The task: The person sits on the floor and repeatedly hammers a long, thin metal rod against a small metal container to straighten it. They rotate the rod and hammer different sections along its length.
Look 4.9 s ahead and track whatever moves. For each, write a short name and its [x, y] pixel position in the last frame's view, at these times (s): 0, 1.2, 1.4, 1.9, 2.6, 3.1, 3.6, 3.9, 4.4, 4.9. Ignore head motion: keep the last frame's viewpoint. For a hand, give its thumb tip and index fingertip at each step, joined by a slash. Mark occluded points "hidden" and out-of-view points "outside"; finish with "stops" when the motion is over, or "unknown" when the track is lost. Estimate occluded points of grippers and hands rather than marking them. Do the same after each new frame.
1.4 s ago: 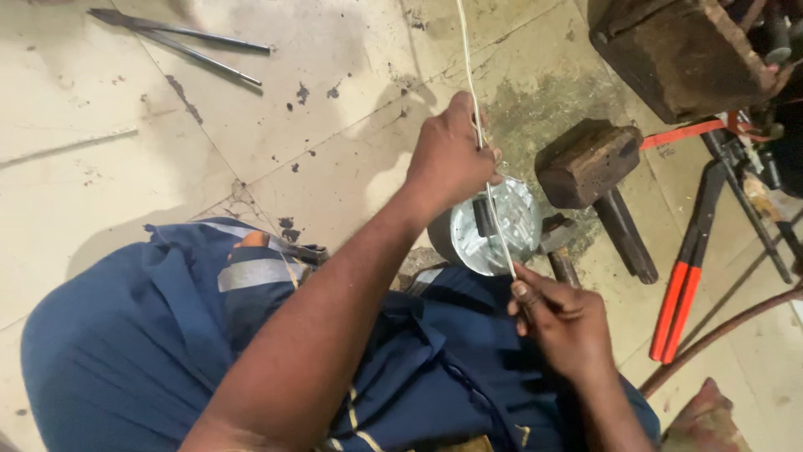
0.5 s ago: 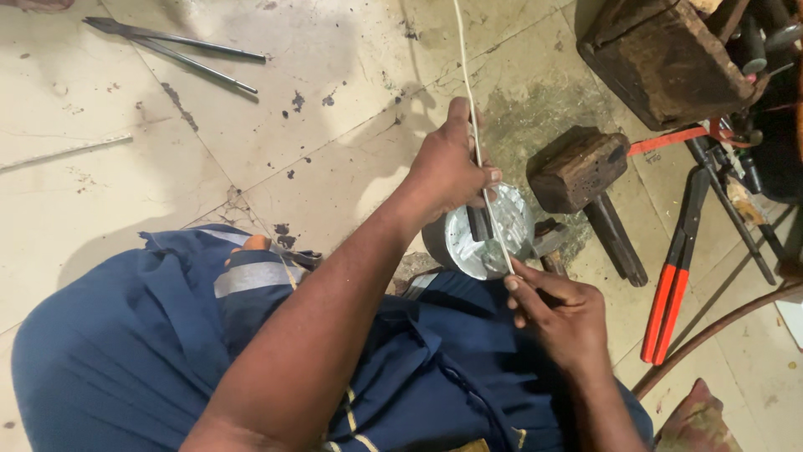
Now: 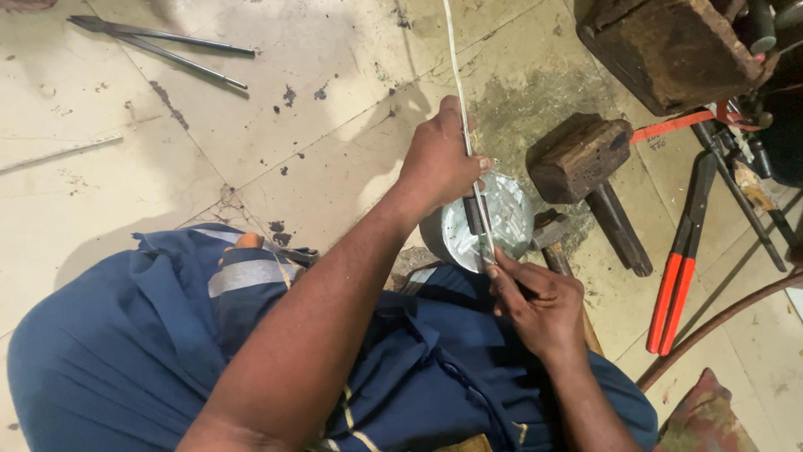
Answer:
long thin metal rod: [467, 136] [470, 152] [472, 152] [469, 156] [467, 151] [465, 157] [460, 153] [457, 160] [456, 154] [454, 153]
small hammer with light wooden handle: [557, 261] [535, 271] [686, 270] [718, 323] [578, 260] [718, 327] [581, 268] [716, 282] [563, 244] [597, 244]
left hand: [483, 162]/[460, 119] [478, 161]/[470, 111] [479, 163]/[468, 113] [475, 164]/[466, 120] [470, 160]/[465, 117] [472, 170]/[456, 114] [469, 166]/[456, 109] [466, 174]/[444, 112] [470, 168]/[458, 126] [461, 169]/[448, 118]
right hand: [494, 271]/[493, 252] [546, 300]/[549, 264] [598, 297]/[606, 255] [594, 298]/[602, 253] [570, 291]/[574, 258] [562, 297]/[558, 262] [535, 287]/[542, 250] [559, 282]/[567, 251] [547, 278]/[557, 232] [576, 257]/[580, 227]

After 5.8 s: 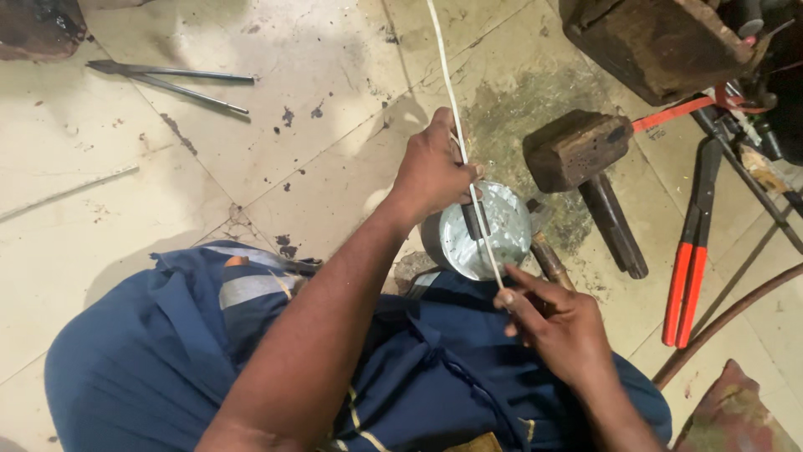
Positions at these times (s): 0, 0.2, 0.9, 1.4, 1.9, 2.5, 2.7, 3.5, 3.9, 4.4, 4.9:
long thin metal rod: [462, 146] [464, 146] [477, 134] [474, 139] [463, 140] [463, 141] [461, 149] [458, 146] [457, 146] stops
small hammer with light wooden handle: [550, 261] [550, 261] [550, 261] [550, 261] [550, 261] [581, 246] [603, 256] [595, 260] [562, 266] [711, 251] [724, 316]
left hand: [472, 166]/[455, 125] [473, 155]/[456, 124] [498, 171]/[479, 114] [487, 160]/[473, 126] [478, 160]/[464, 118] [471, 160]/[460, 100] [468, 165]/[462, 122] [462, 159]/[442, 96] [470, 156]/[449, 92] [464, 167]/[456, 124] [458, 169]/[452, 124]
right hand: [519, 291]/[507, 278] [527, 270]/[507, 261] [532, 265]/[523, 258] [507, 267]/[504, 253] [492, 268]/[492, 249] [580, 274]/[589, 246] [606, 280]/[609, 245] [595, 302]/[598, 259] [582, 301]/[584, 256] [615, 302]/[623, 259] [590, 314]/[598, 260]

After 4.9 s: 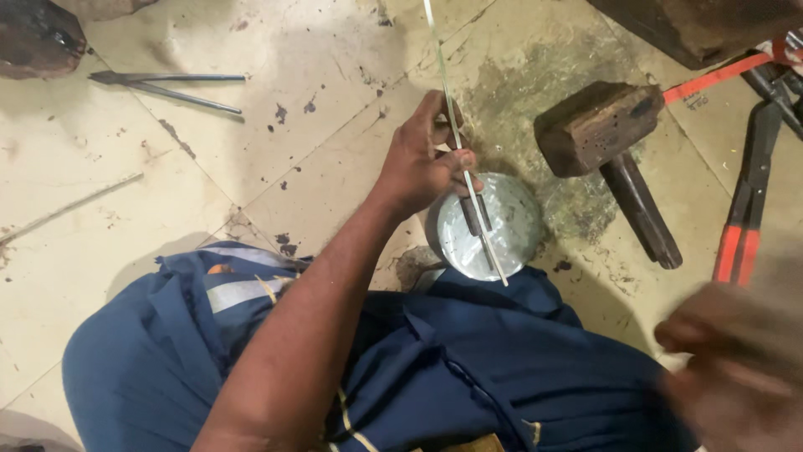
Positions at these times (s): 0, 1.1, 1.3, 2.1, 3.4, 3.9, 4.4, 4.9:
long thin metal rod: [457, 138] [454, 140] [455, 136] [456, 134] [457, 87] [481, 86] [458, 90] [461, 92]
small hammer with light wooden handle: [759, 320] [703, 266] [647, 253] [550, 258] hidden [601, 292] stops
left hand: [461, 157]/[452, 108] [459, 160]/[451, 111] [466, 154]/[456, 110] [465, 157]/[459, 119] [493, 140]/[473, 95] [505, 164]/[490, 104] [488, 143]/[472, 118] [483, 136]/[452, 91]
right hand: [607, 311]/[615, 252] [666, 278]/[661, 257] [657, 304]/[671, 263] [579, 298]/[579, 267] [561, 238]/[543, 241] [548, 259]/[541, 247] [503, 239]/[508, 225] [500, 238]/[504, 229]

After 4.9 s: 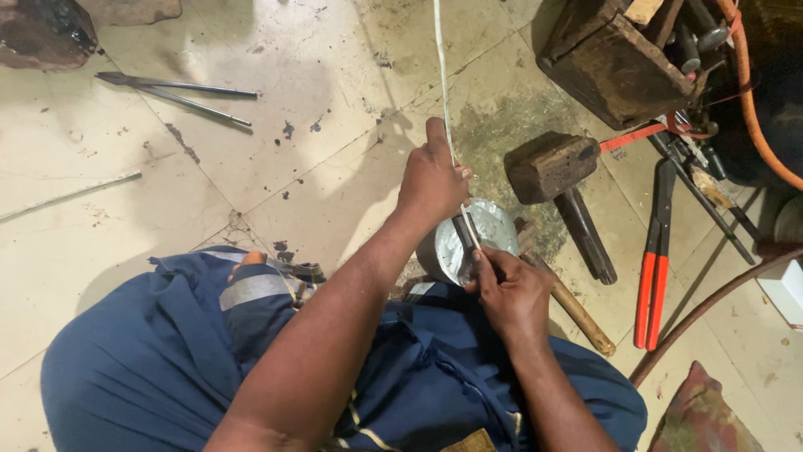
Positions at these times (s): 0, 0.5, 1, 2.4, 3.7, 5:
long thin metal rod: [448, 128] [452, 134] [450, 147] [446, 161] [440, 153] [427, 135]
small hammer with light wooden handle: [565, 299] [565, 299] [566, 265] [647, 261] [616, 305] [556, 271]
left hand: [461, 168]/[437, 128] [467, 171]/[451, 120] [459, 170]/[451, 135] [454, 175]/[450, 138] [448, 180]/[442, 150] [440, 148]/[429, 125]
right hand: [479, 253]/[481, 246] [513, 256]/[530, 237] [569, 282]/[571, 263] [599, 297]/[592, 285] [558, 301]/[571, 256] [543, 289]/[553, 250]

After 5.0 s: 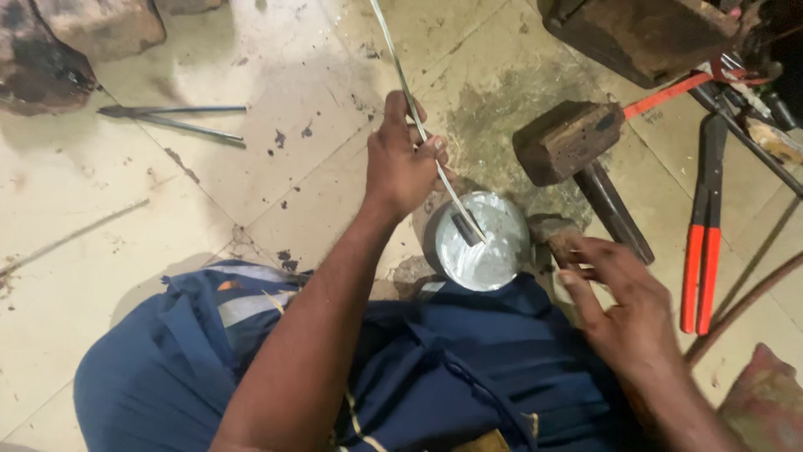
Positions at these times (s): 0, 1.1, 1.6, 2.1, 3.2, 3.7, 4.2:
long thin metal rod: [419, 126] [445, 126] [439, 133] [439, 142] [442, 135] [441, 138] [439, 141]
small hammer with light wooden handle: [571, 261] [554, 246] [637, 231] [735, 317] [558, 255] [663, 252] [686, 280]
left hand: [435, 138]/[420, 115] [458, 143]/[437, 89] [451, 150]/[437, 114] [451, 149]/[420, 90] [455, 147]/[445, 103] [451, 146]/[445, 113] [447, 148]/[431, 98]
right hand: [561, 279]/[569, 236] [528, 263]/[542, 231] [615, 280]/[645, 234] [611, 279]/[628, 259] [584, 295]/[580, 256] [604, 285]/[605, 245] [581, 291]/[577, 256]

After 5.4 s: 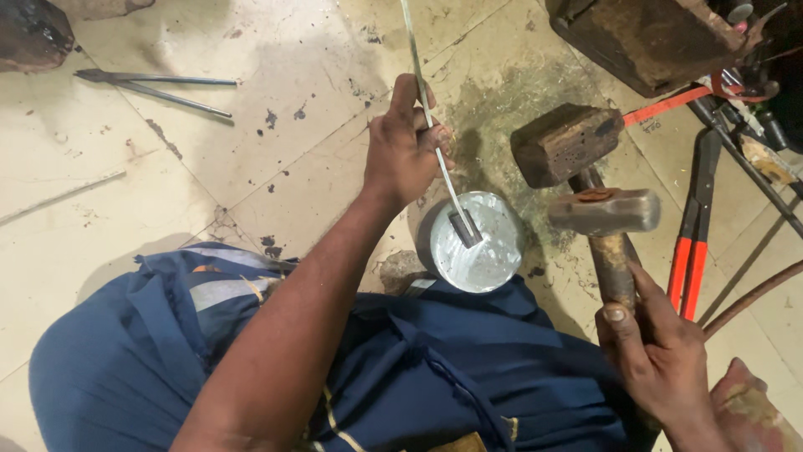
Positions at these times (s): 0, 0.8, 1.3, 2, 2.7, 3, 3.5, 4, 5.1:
long thin metal rod: [429, 121] [432, 125] [427, 119] [449, 121] [448, 117] [454, 119] [463, 122] [463, 116] [461, 123]
small hammer with light wooden handle: [612, 264] [585, 244] [573, 252] [558, 260] [554, 261] [552, 261] [555, 260] [611, 240] [527, 279]
left hand: [441, 124]/[429, 96] [447, 127]/[424, 59] [437, 121]/[425, 95] [456, 123]/[442, 65] [459, 118]/[430, 52] [467, 120]/[441, 52] [472, 122]/[455, 53] [471, 120]/[457, 54] [470, 130]/[455, 55]
right hand: [611, 307]/[625, 264] [587, 279]/[600, 233] [576, 285]/[585, 240] [565, 296]/[572, 247] [559, 294]/[566, 248] [558, 295]/[565, 249] [565, 298]/[572, 253] [604, 287]/[618, 243] [570, 306]/[561, 277]

